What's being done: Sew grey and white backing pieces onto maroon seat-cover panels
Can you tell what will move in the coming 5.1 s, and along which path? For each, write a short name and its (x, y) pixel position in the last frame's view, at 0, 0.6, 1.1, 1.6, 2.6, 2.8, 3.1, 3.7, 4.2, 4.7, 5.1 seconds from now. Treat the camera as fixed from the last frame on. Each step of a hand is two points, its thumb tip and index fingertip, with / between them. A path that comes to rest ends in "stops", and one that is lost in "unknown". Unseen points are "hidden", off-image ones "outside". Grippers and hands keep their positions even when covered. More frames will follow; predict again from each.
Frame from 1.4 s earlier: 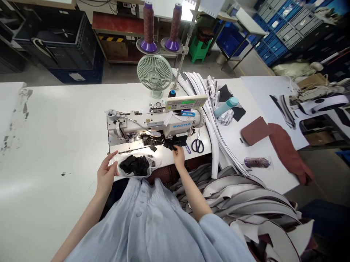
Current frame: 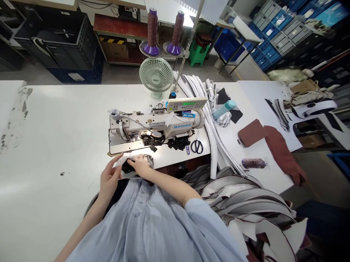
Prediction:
clear plastic bag of black fabric tabs: (133, 167) (134, 168) (138, 165) (137, 166) (147, 166) (157, 170) (177, 183) (181, 181) (182, 172) (186, 172) (186, 171)
handful of black fabric tabs: hidden (129, 167) (153, 155) (173, 146) (177, 145) stops
left hand: (123, 165)/(122, 155) (123, 164)/(123, 154) (124, 163)/(124, 153) (124, 162)/(123, 152) (144, 171)/(148, 160) (162, 185)/(169, 177) (176, 189)/(179, 182) (184, 180)/(183, 180) (188, 180)/(187, 180) (191, 181)/(190, 181) (186, 189)/(185, 187)
right hand: (135, 173)/(128, 161) (132, 171)/(128, 161) (149, 151)/(148, 145) (174, 142)/(177, 143) (161, 171)/(157, 169) (166, 179)/(162, 177) (186, 176)/(183, 178) (199, 169)/(197, 171) (198, 166)/(196, 167) (207, 166)/(205, 167) (220, 168)/(217, 165)

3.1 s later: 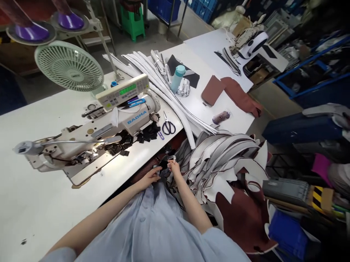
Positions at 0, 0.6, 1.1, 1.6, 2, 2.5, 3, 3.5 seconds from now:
clear plastic bag of black fabric tabs: (166, 168) (172, 162) (169, 155) (172, 153) stops
left hand: (160, 178)/(162, 169) (171, 162)/(171, 162) (174, 160)/(174, 160) (177, 160)/(177, 160) (174, 169)/(174, 167) (159, 175)/(159, 173) (145, 176)/(147, 173) (140, 185)/(142, 182)
right hand: (169, 159)/(168, 162) (180, 145)/(180, 147) (179, 143)/(178, 145) (185, 140)/(184, 141) (195, 135)/(192, 135) (195, 130)/(192, 131) (169, 130)/(171, 125) (173, 129)/(170, 120)

